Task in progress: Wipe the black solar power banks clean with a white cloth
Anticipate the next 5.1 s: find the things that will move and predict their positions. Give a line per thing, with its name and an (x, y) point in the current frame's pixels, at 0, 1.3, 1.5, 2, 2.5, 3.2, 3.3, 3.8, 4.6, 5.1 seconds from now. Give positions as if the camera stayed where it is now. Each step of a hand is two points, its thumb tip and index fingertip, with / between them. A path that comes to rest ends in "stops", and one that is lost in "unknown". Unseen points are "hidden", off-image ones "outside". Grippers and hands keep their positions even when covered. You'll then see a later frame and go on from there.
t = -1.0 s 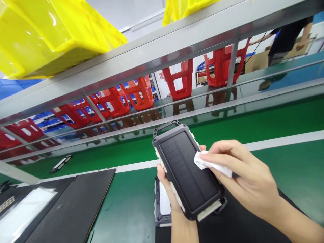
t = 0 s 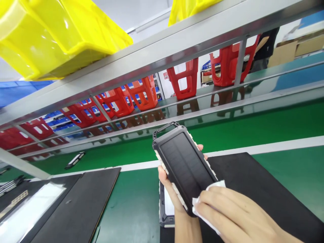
black solar power bank: (186, 169) (198, 182) (194, 182) (199, 180) (202, 180) (242, 192) (266, 210) outside (294, 241) (284, 234)
white cloth: hidden (249, 192) (259, 208) (254, 214) (258, 218) outside outside hidden outside outside
left hand: (160, 163)/(189, 144) (153, 165)/(180, 158) (160, 158)/(199, 149) (167, 157)/(199, 148) (169, 158)/(200, 148) (200, 173)/(233, 170) (218, 188)/(248, 183) outside outside/(283, 222) (281, 237)/(273, 218)

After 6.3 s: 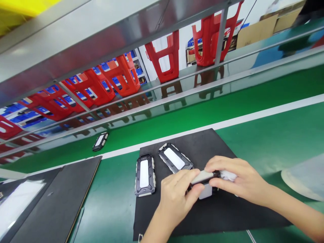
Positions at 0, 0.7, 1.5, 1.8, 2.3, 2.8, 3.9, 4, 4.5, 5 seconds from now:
black solar power bank: (205, 184) (189, 187) (194, 184) (190, 179) (183, 161) (192, 183) (146, 173) (141, 169) hidden hidden
white cloth: (228, 176) (194, 178) (231, 172) (205, 171) (221, 192) (219, 166) (204, 188) (201, 192) hidden hidden
left hand: (202, 183)/(201, 173) (197, 190)/(195, 185) (189, 187)/(187, 181) (170, 173)/(169, 169) (160, 175)/(159, 169) (148, 164)/(194, 166) (111, 175)/(163, 149) (101, 173)/(158, 142) unknown
right hand: (209, 179)/(206, 174) (195, 177)/(184, 169) (226, 169)/(218, 167) (206, 169)/(202, 166) (207, 160)/(206, 168) (191, 134)/(197, 150) unknown

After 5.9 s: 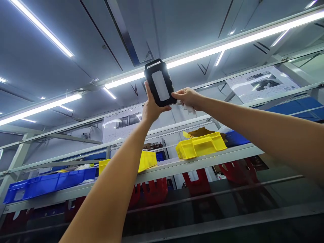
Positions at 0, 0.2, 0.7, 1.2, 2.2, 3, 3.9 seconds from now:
black solar power bank: (160, 84) (160, 85) (193, 226) outside outside stops
white cloth: (189, 107) (189, 109) outside outside outside hidden hidden
left hand: (169, 109)/(143, 83) (169, 111)/(144, 85) outside/(180, 197) outside outside outside unknown
right hand: (170, 94)/(171, 100) (170, 96)/(172, 102) (223, 233)/outside outside outside unknown

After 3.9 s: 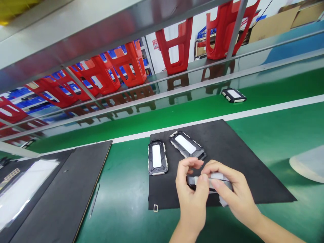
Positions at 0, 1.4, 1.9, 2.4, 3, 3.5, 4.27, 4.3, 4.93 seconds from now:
white cloth: (221, 188) (221, 181) (223, 186) (218, 176) (225, 178) (198, 172) (194, 174) (194, 174) (253, 218)
black solar power bank: (210, 184) (207, 177) (207, 177) (206, 176) (207, 176) (203, 183) (203, 186) (203, 186) (200, 176)
left hand: (201, 174)/(199, 164) (193, 159)/(196, 157) (192, 158)/(198, 158) (199, 164)/(195, 157) (183, 161)/(200, 160) (186, 167)/(201, 166) (183, 174)/(200, 168) (183, 173)/(200, 166) (173, 173)/(195, 170)
right hand: (209, 176)/(205, 180) (209, 162)/(211, 167) (212, 159)/(213, 166) (205, 166)/(210, 164) (228, 155)/(220, 161) (202, 175)/(189, 166) (211, 185)/(200, 186) (205, 187)/(195, 190) (225, 179)/(225, 194)

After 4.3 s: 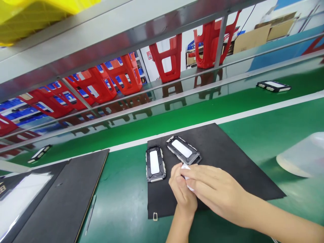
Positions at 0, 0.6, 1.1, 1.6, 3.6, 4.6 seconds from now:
white cloth: (188, 175) (246, 216) (238, 200) hidden (210, 171) (228, 158)
black solar power bank: (198, 188) (195, 178) (200, 168) (190, 163) hidden (195, 175)
left hand: (179, 176)/(195, 169) (169, 177)/(190, 173) (162, 169)/(166, 151) (167, 152)/(191, 147) unknown
right hand: (199, 187)/(190, 190) (219, 180)/(220, 195) (207, 161)/(199, 168) unknown

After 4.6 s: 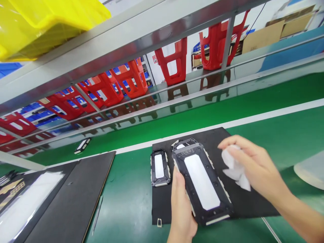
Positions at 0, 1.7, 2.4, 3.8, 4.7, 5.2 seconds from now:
white cloth: (235, 167) (186, 180) (175, 176) (181, 197) (209, 181) (210, 177)
black solar power bank: (201, 182) (192, 178) (183, 173) (172, 165) (170, 166) (167, 167)
left hand: (178, 169)/(180, 161) (169, 168)/(171, 156) (161, 165)/(167, 154) (149, 165)/(156, 156) (147, 163)/(158, 152) (144, 165)/(155, 153)
right hand: (222, 148)/(219, 153) (179, 159)/(174, 168) (183, 182)/(174, 181) (201, 220)/(185, 217) (212, 208)/(197, 207) (218, 181)/(209, 187)

